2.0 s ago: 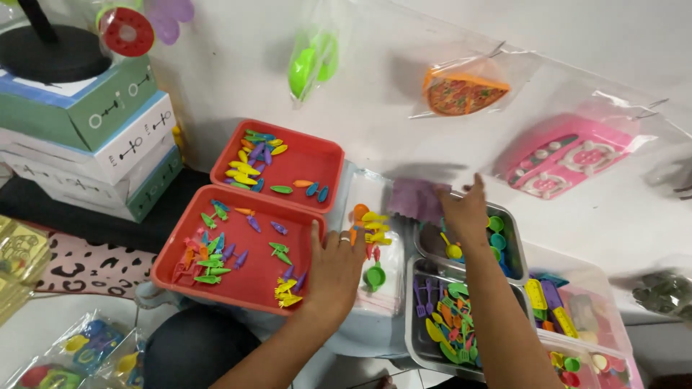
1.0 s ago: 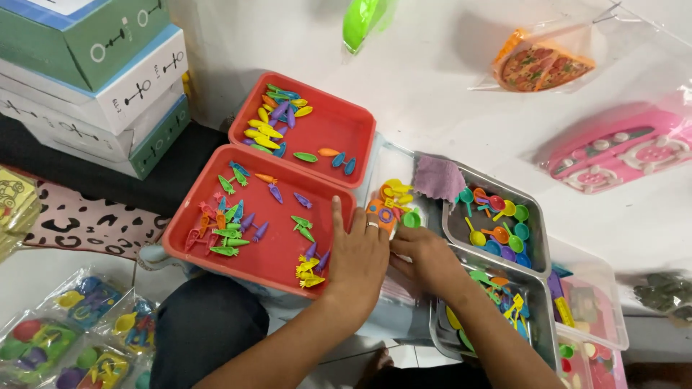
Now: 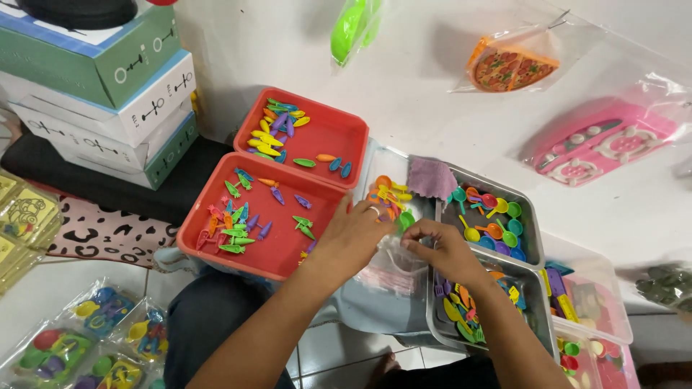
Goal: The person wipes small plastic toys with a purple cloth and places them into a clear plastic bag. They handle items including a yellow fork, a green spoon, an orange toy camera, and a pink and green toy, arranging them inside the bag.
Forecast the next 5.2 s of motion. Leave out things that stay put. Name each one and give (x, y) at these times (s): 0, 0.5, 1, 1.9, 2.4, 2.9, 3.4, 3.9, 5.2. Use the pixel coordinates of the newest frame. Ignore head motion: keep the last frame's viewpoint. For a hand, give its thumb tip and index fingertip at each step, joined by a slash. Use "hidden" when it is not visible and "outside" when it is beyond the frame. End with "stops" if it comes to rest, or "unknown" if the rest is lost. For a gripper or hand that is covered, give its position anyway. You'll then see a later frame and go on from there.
orange toy stove with purple burners: (378, 205) (378, 205) (378, 205) (378, 205) (378, 205) (406, 198) (436, 189) (472, 179) (475, 233)
clear plastic bag: (402, 253) (414, 260) (440, 281) (454, 237) (406, 225) (391, 222) (393, 213) (392, 227) (417, 257)
left hand: (373, 241)/(388, 227) (402, 252)/(401, 249) (396, 234)/(403, 229) (436, 253)/(429, 238) (392, 209)/(396, 203) (380, 200)/(383, 200) (380, 202)/(381, 199) (387, 204)/(388, 202) (427, 258)/(426, 249)
right hand: (405, 247)/(402, 244) (395, 234)/(394, 224) (447, 225)/(379, 239) (449, 270)/(478, 231) (426, 272)/(425, 227) (404, 209)/(401, 204) (387, 189)/(395, 151) (446, 205)/(495, 159) (489, 244)/(501, 217)

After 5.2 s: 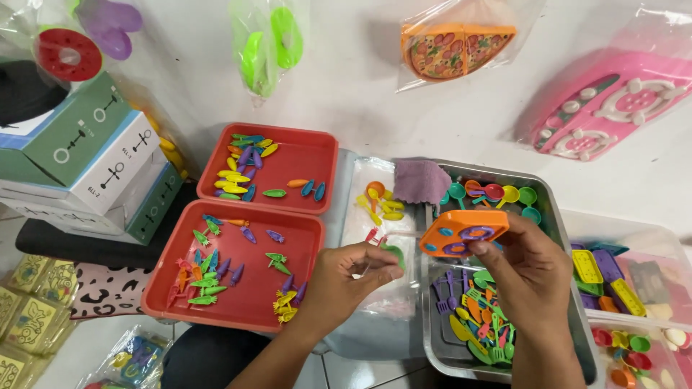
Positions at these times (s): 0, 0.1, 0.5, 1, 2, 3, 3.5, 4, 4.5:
orange toy stove with purple burners: (464, 233) (458, 236) (436, 244) (432, 249) (426, 257) (421, 266) (407, 273) (406, 268) (397, 275)
clear plastic bag: (389, 276) (390, 276) (392, 287) (388, 290) (377, 316) (376, 317) (376, 306) stops
left hand: (399, 275)/(399, 264) (402, 281)/(402, 268) (404, 282)/(406, 273) (403, 283)/(405, 272) (405, 284)/(410, 277) (399, 276)/(409, 264) (397, 266)/(406, 257) (391, 262)/(402, 250) (401, 287)/(399, 226)
right hand: (473, 247)/(483, 213) (469, 250)/(485, 210) (453, 255)/(463, 217) (447, 257)/(448, 223) (441, 256)/(440, 227) (435, 263)/(437, 246) (417, 270)/(412, 254) (406, 288)/(396, 248) (415, 275)/(403, 263)

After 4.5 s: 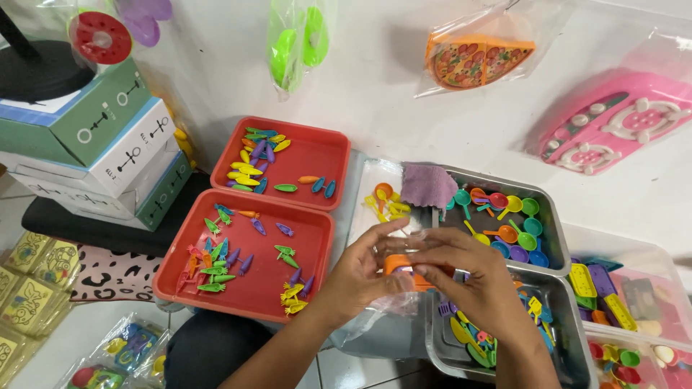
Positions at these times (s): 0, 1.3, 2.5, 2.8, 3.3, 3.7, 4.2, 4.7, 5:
orange toy stove with purple burners: (407, 271) (412, 262) (424, 274) (419, 280) (413, 273) (413, 269) (394, 279) (369, 331) (372, 342)
clear plastic bag: (384, 297) (431, 236) (438, 237) (436, 239) (429, 228) (427, 232) (416, 241) (393, 278) (395, 284)
left hand: (409, 283)/(408, 226) (405, 281)/(408, 270) (412, 295)/(413, 280) (412, 287)/(418, 272) (395, 270)/(409, 255) (401, 271)/(413, 260) (393, 257)/(406, 249) (385, 255)/(393, 245) (390, 270)/(397, 259)
right hand: (422, 273)/(412, 261) (452, 260)/(444, 251) (464, 263)/(467, 254) (454, 277)/(449, 256) (439, 273)/(440, 263) (435, 274)/(436, 265) (415, 292)/(411, 253) (400, 323)/(387, 304) (418, 279)/(412, 278)

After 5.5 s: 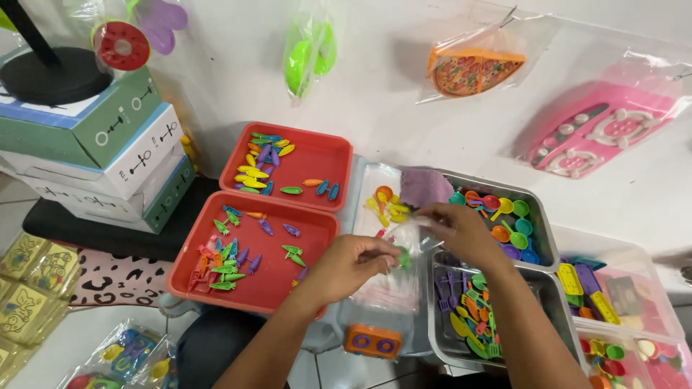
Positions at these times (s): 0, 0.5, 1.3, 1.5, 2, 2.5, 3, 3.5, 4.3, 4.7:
orange toy stove with purple burners: (372, 341) (355, 347) (362, 343) (364, 340) (376, 340) (380, 335) (381, 334) (381, 336) (389, 333) (391, 335)
clear plastic bag: (387, 286) (376, 299) (375, 288) (381, 288) (387, 296) (387, 285) (388, 286) (390, 285) (399, 298) (404, 300)
yellow toy utensil set: (385, 209) (371, 208) (459, 191) (441, 243) (420, 264) (416, 256) (417, 260) (412, 258) (473, 240) (460, 250)
orange toy spoon: (384, 194) (375, 194) (354, 208) stops
left hand: (388, 263)/(397, 257) (388, 287)/(390, 284) (383, 260)/(385, 264) (383, 247)/(391, 249) (393, 261)/(398, 258) (391, 252)/(394, 249) (396, 259)/(398, 255) (393, 257)/(396, 251) (415, 285)/(417, 265) (415, 284)/(417, 269)
right hand: (424, 219)/(419, 215) (385, 209)/(392, 206) (469, 198)/(470, 200) (448, 251)/(458, 222) (420, 273)/(423, 240) (428, 254)/(427, 228) (417, 263)/(419, 230) (423, 266)/(423, 241) (473, 247)/(481, 234) (461, 256)/(461, 246)

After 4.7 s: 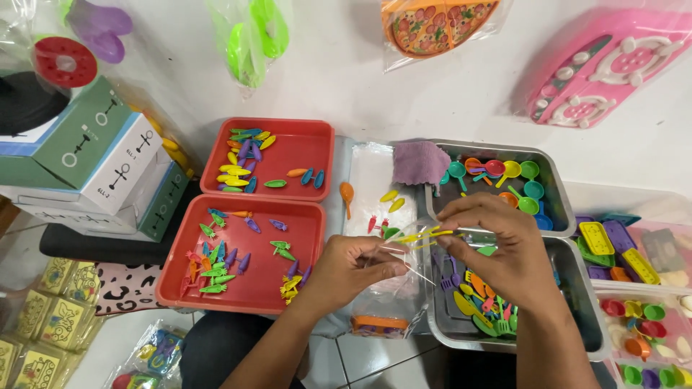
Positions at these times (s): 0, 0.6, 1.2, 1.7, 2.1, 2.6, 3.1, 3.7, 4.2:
orange toy stove with purple burners: (379, 325) (378, 327) (377, 329) (376, 327) (377, 328) (381, 327) (381, 313) (384, 307) (396, 294)
clear plastic bag: (391, 287) (391, 291) (391, 294) (392, 292) (389, 292) (392, 275) (395, 262) (402, 250) (412, 239)
yellow toy utensil set: (424, 236) (419, 240) (413, 255) (404, 268) (402, 274) (397, 256) (404, 247) (407, 241) (412, 245)
left hand: (401, 270)/(405, 253) (403, 277)/(403, 257) (406, 277)/(390, 284) (404, 275)/(396, 281) (399, 272)/(387, 280) (390, 254)/(394, 248) (399, 273)/(404, 265) (400, 281)/(404, 269) (399, 292)/(407, 274)
right hand: (444, 237)/(441, 227) (441, 246)/(437, 230) (434, 257)/(426, 243) (419, 263)/(402, 236) (413, 262)/(392, 247) (417, 246)/(413, 220) (428, 231)/(429, 215) (439, 233)/(437, 214) (444, 231)/(441, 220)

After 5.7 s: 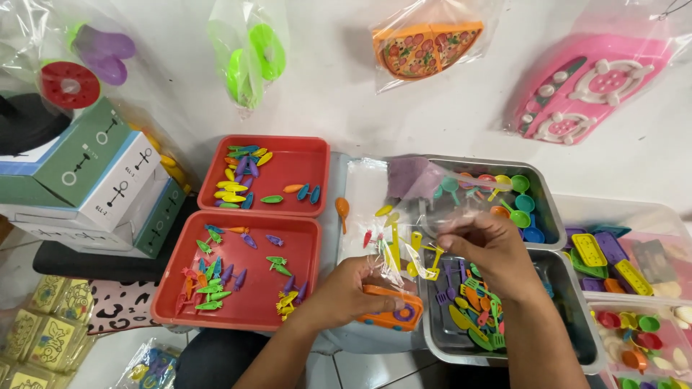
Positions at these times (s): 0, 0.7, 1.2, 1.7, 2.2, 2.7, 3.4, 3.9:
orange toy stove with purple burners: (391, 309) (393, 301) (394, 294) (397, 296) (391, 280) (398, 288) (400, 301) (400, 305)
clear plastic bag: (416, 243) (409, 244) (409, 254) (405, 260) (392, 250) (400, 253) (420, 249) (424, 254)
yellow toy utensil set: (412, 255) (402, 269) (405, 263) (407, 261) (391, 241) (390, 229) (413, 233) (420, 241)
left hand: (397, 307)/(395, 286) (397, 300)/(402, 278) (393, 301)/(397, 287) (392, 275)/(391, 283) (382, 266)/(390, 255) (395, 284)/(397, 265) (396, 311)/(407, 264) (398, 316)/(410, 271)
right hand: (444, 244)/(444, 234) (426, 266)/(418, 256) (429, 263)/(424, 249) (420, 246)/(412, 233) (414, 248)/(399, 237) (427, 230)/(413, 223) (436, 232)/(428, 218) (446, 219)/(438, 206)

